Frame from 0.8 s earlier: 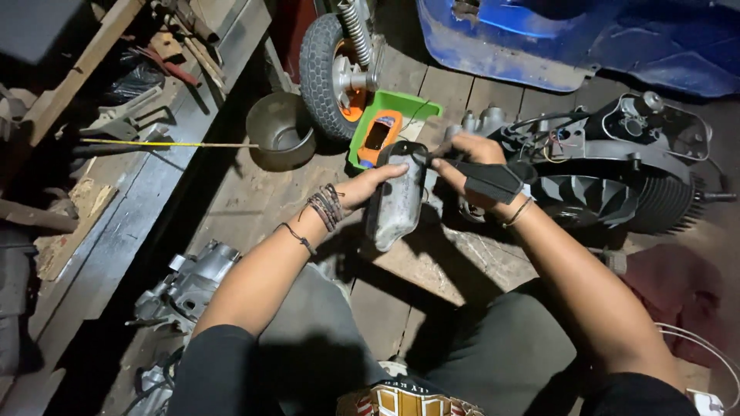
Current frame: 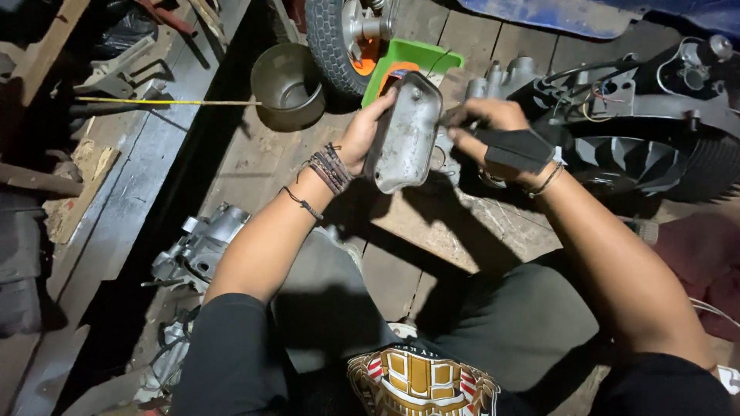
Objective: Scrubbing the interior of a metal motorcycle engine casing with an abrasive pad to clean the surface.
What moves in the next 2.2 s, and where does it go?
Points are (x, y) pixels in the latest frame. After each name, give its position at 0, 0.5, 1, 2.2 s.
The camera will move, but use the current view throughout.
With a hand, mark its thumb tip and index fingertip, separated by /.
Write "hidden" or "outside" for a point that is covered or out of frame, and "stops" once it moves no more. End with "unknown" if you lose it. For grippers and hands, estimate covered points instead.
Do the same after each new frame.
oblong metal engine cover: (406, 133) (402, 127) (395, 111) (395, 108)
small dark abrasive pad: (452, 119) (440, 141) (444, 131) (433, 128)
left hand: (394, 91)/(413, 98) (388, 88)/(413, 89) (365, 98)/(377, 75) (365, 82)/(387, 65)
right hand: (453, 133)/(455, 127) (445, 153)/(446, 154) (443, 150)/(445, 143) (450, 151)/(448, 140)

